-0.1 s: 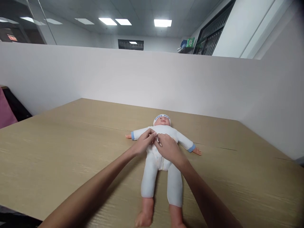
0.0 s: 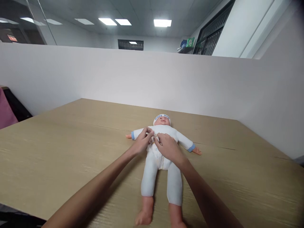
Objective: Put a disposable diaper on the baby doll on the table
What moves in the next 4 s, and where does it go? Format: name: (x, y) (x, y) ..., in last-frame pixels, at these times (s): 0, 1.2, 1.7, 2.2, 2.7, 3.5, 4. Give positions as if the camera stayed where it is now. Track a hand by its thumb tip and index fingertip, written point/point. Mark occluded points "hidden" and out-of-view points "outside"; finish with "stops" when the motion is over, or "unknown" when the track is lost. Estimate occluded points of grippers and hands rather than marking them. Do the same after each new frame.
left hand: (155, 132)/(153, 136) (160, 166)/(155, 168) (158, 165)/(154, 161) (158, 164)/(154, 159) (153, 155)/(149, 157) (177, 153)/(174, 141) (174, 153)/(172, 140)
right hand: (156, 139)/(159, 144) (163, 171)/(166, 168) (163, 169)/(167, 166) (167, 164)/(169, 166) (175, 162)/(176, 163) (183, 142)/(186, 149) (172, 146)/(171, 146)

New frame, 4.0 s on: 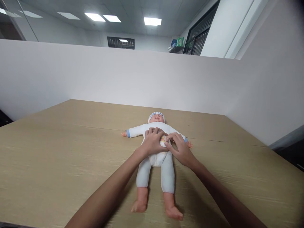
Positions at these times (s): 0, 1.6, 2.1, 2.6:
baby doll in white outfit: (157, 147) outside outside outside
white disposable diaper: (158, 152) outside outside outside
left hand: (169, 149)/(167, 137) outside outside outside
right hand: (166, 142)/(166, 142) outside/(211, 220) outside outside

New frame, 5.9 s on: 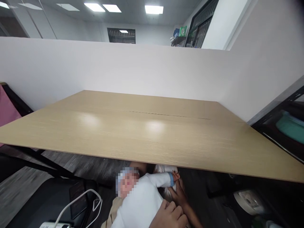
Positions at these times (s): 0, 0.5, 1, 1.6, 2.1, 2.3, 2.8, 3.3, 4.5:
baby doll in white outfit: (154, 212) (154, 216) (156, 217) (149, 219) outside (174, 212) (171, 178) (165, 154) (159, 115)
white disposable diaper: (167, 179) (169, 187) (173, 203) stops
left hand: (187, 222)/(179, 221) outside/(181, 222) outside outside (120, 218)/(113, 205) (135, 178)/(129, 156) (146, 158)/(147, 145) (143, 140)/(138, 135) (142, 111)/(139, 106)

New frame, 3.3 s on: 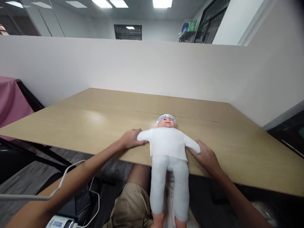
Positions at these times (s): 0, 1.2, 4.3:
baby doll in white outfit: (169, 157) (162, 109) (165, 114)
left hand: (147, 142)/(142, 136) (147, 110)/(144, 105) (146, 176)/(143, 164)
right hand: (189, 147)/(192, 147) (180, 115)/(183, 113) unknown

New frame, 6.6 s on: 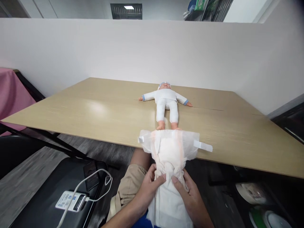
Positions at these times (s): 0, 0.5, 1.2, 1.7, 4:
white disposable diaper: (170, 174) (169, 176) (169, 149) (168, 148) (164, 116)
right hand: (173, 177)/(170, 166) (172, 163)/(176, 152) (164, 143)/(163, 133) (164, 142)/(161, 131) (171, 113)/(168, 103)

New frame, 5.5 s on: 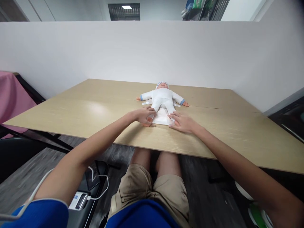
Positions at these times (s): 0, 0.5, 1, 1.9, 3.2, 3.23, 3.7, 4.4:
baby doll in white outfit: (162, 100) (162, 100) (162, 100) (162, 106) stops
white disposable diaper: (162, 117) (162, 115) (164, 112) (165, 119) (165, 111) (165, 111) (162, 105) (161, 108)
left hand: (153, 125)/(155, 118) (155, 126)/(155, 117) (155, 115)/(156, 113) (157, 120)/(157, 119) (158, 109)/(161, 105) (158, 107)/(161, 103) unknown
right hand: (170, 125)/(168, 116) (172, 121)/(167, 117) (174, 115)/(171, 114) (176, 121)/(173, 121) (173, 108)/(173, 108) (173, 106)/(173, 106) (167, 98)/(165, 98) (171, 101)/(171, 103)

